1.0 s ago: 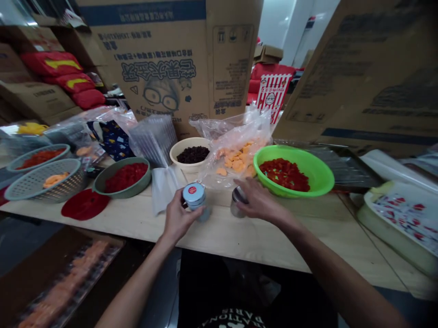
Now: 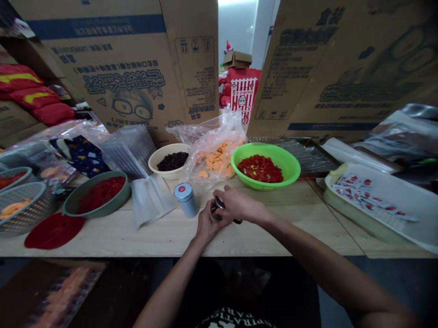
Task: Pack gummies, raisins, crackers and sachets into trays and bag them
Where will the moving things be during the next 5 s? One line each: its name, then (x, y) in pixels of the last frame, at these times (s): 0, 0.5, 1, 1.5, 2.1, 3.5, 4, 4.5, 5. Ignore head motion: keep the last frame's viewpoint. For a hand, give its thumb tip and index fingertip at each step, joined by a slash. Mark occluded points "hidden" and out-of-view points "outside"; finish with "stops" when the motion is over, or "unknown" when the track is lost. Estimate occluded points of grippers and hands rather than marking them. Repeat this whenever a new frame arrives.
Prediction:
light blue thermos bottle: (188, 206) (188, 206) (186, 203) (190, 216) (202, 210) (207, 200) (208, 196) (206, 198) (195, 208)
light blue thermos cap: (183, 191) (183, 191) (183, 191) (190, 194) (201, 200) (248, 175) (258, 182) (230, 177) (191, 197)
steel mug with black handle: (219, 211) (227, 205) (226, 209) stops
round steel and black mug lid: (220, 201) (291, 207) stops
left hand: (230, 218)/(220, 200) (236, 216)/(223, 196) (195, 202)/(178, 193) (198, 212)/(191, 198) (214, 212)/(205, 196) (208, 213)/(210, 196) (203, 207)/(211, 190) (215, 207)/(209, 186) (207, 210)/(198, 192)
right hand: (218, 208)/(217, 199) (290, 195)/(290, 201) (188, 196)/(189, 181) unknown

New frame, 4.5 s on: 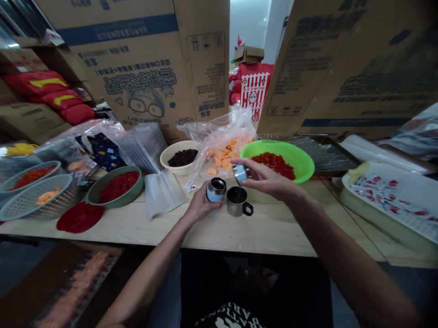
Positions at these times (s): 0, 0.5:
light blue thermos bottle: (215, 193) (205, 203)
light blue thermos cap: (240, 172) (202, 191)
left hand: (224, 203)/(218, 182) (215, 205)/(207, 188)
right hand: (239, 183)/(231, 164) (207, 198)/(196, 188)

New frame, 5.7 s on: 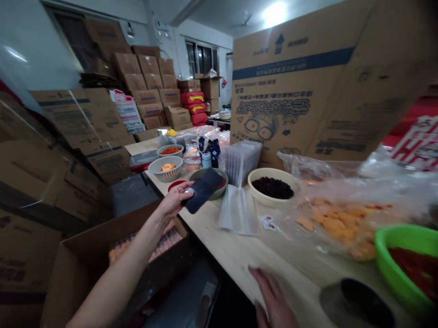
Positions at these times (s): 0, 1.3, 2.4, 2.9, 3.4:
black smartphone: (204, 190) hidden hidden (178, 179) hidden
right hand: (264, 298)/(248, 266) (239, 270)/(228, 257) unknown

